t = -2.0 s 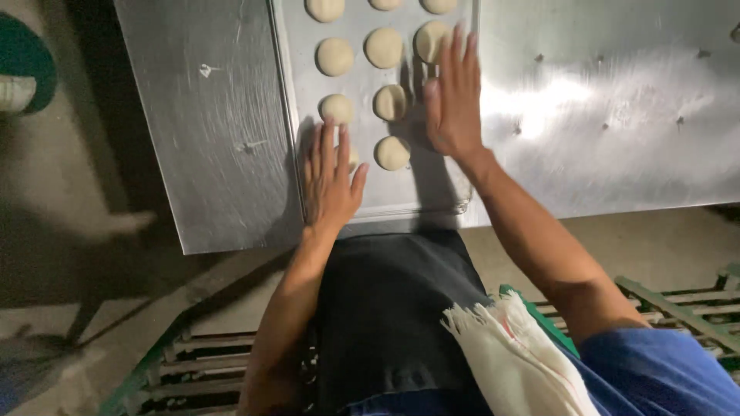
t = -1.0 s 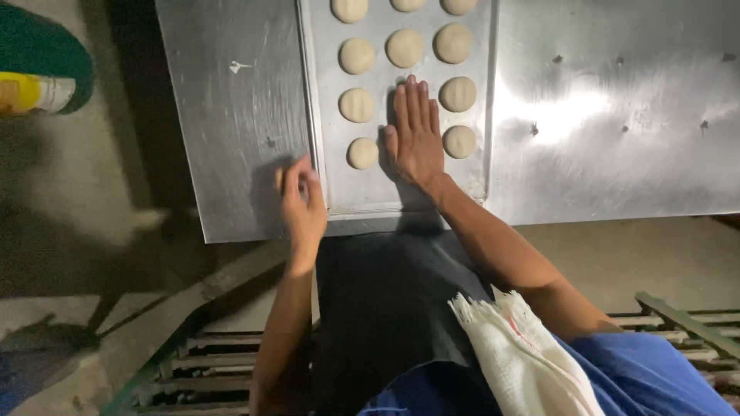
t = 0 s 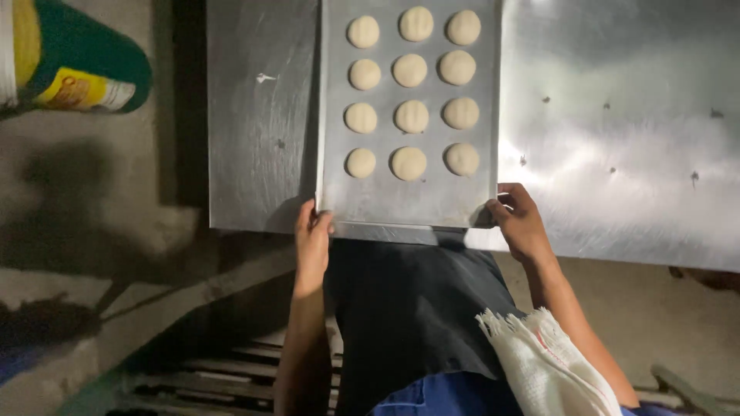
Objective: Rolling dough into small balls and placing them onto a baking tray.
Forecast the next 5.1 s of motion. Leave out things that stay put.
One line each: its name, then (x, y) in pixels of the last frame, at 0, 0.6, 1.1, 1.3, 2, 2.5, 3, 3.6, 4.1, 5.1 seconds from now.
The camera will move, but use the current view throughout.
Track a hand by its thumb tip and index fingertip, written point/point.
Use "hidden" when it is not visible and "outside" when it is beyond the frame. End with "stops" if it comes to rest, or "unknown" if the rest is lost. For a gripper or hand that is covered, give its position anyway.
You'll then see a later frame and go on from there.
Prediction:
metal baking tray with twelve dough rounds: (410, 92) (414, 70) (203, 179) (171, 270) (147, 393) outside outside hidden hidden hidden
left hand: (327, 213)/(323, 201) (324, 197)/(326, 173) (280, 334)/(271, 313) (282, 393)/(270, 375) outside outside outside outside outside outside/(420, 415)
right hand: (492, 202)/(493, 193) (499, 162)/(486, 177) (309, 160)/(324, 176) (235, 229)/(259, 236) (94, 328)/(118, 319) outside/(15, 380) outside (44, 414)/(50, 411) outside (449, 370)/(445, 336)

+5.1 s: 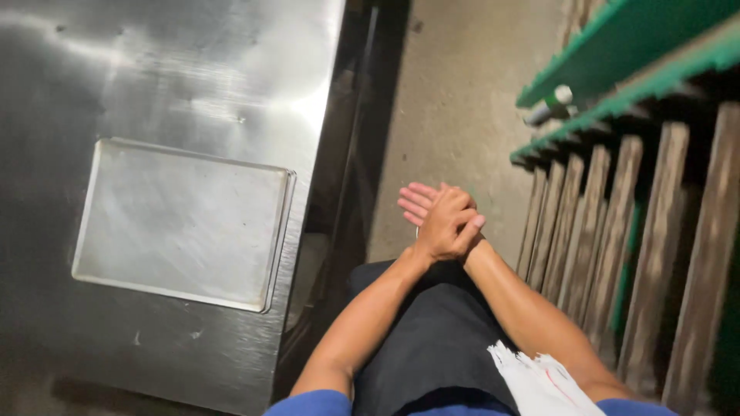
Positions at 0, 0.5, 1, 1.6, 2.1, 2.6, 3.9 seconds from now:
small dough ball: hidden hidden hidden hidden outside (199, 38) hidden
left hand: (481, 222)/(475, 221) (295, 112)/(301, 101) (302, 88)/(302, 81) (280, 89)/(279, 95) outside/(185, 8) (208, 28)/(192, 35) (200, 58)/(191, 61)
right hand: (447, 183)/(413, 184) (293, 133)/(274, 117) outside outside outside outside outside

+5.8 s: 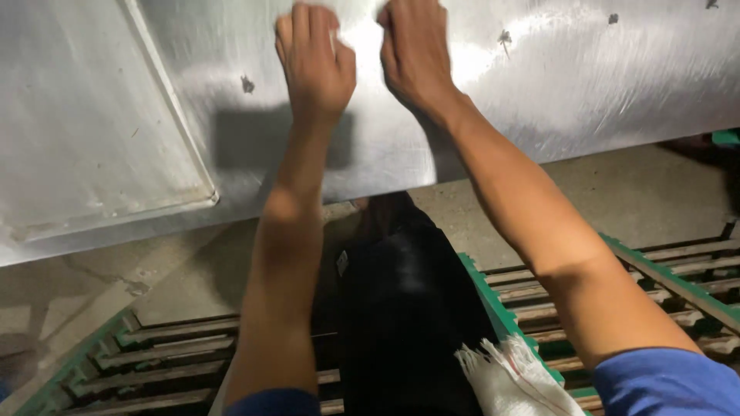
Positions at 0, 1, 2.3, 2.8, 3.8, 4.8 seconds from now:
right hand: (392, 30)/(388, 16) outside outside (428, 76)/(425, 64) outside outside

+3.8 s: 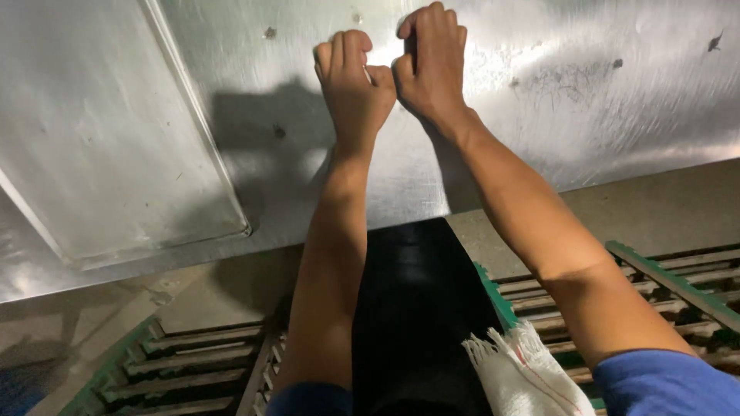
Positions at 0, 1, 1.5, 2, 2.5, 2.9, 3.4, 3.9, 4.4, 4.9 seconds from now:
small dough ball: hidden (304, 74) (335, 113) (280, 113) (291, 135) (103, 84) outside outside outside outside
small dough ball: hidden hidden hidden hidden hidden (396, 126) (312, 144) (127, 145) (47, 81) (54, 80)
left hand: (371, 68)/(370, 51) (311, 58)/(297, 46) (345, 106)/(336, 86) (285, 104)/(279, 91) (313, 150)/(268, 112) (131, 86)/(84, 70) (19, 22)/outside (111, 159)/(78, 132) (49, 77)/outside (19, 2)/outside
right hand: (411, 60)/(407, 35) (444, 28)/(444, 5) (418, 75)/(412, 54) (458, 71)/(453, 50) (409, 137)/(412, 98) (378, 140)/(389, 108) (284, 153)/(304, 124) (135, 186)/(75, 147) (365, 164)/(364, 146) (362, 161)/(361, 147)

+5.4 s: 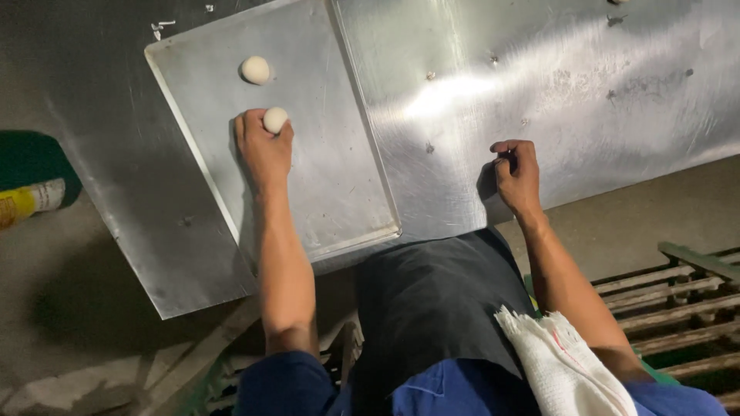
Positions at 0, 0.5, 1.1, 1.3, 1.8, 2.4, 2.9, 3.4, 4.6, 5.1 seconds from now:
small dough piece: outside outside outside outside outside (563, 85) hidden hidden hidden hidden
small dough piece: outside outside outside outside (663, 1) (639, 137) hidden hidden hidden hidden
left hand: (288, 123)/(269, 117) (371, 146)/(355, 125) (491, 53)/(459, 2) (478, 82)/(458, 46) (578, 134)/(591, 104) (596, 83)/(588, 76) (503, 102)/(499, 97) (537, 153)/(540, 143) (502, 53)/(500, 46) (553, 126)/(553, 116)
right hand: (504, 161)/(501, 151) (559, 131)/(560, 120) (681, 97)/(674, 91) (714, 69)/outside outside (685, 126)/(673, 124) (599, 93)/(605, 80) (579, 143)/(583, 133) (588, 29)/(591, 14) (563, 98)/(566, 86)

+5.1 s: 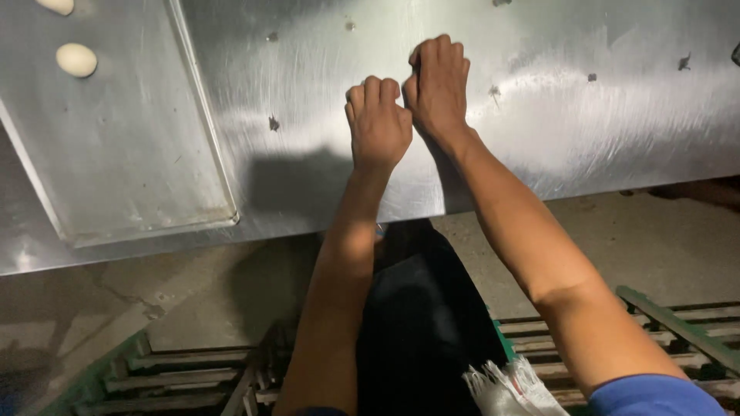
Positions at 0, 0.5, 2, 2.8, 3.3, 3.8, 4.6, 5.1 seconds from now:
small dough piece: hidden hidden hidden hidden hidden (306, 138) (348, 64) (304, 110)
left hand: (398, 110)/(394, 96) (332, 155)/(328, 145) (336, 143)/(331, 127) outside (375, 85)/(371, 70) (310, 130)/(302, 114) (351, 52)/(345, 23) (308, 91)/(298, 71)
right hand: (417, 78)/(415, 61) (479, 120)/(479, 107) (452, 115)/(453, 106) outside (384, 79)/(395, 66) (471, 101)/(470, 88) (410, 33)/(405, 14) (442, 78)/(435, 54)

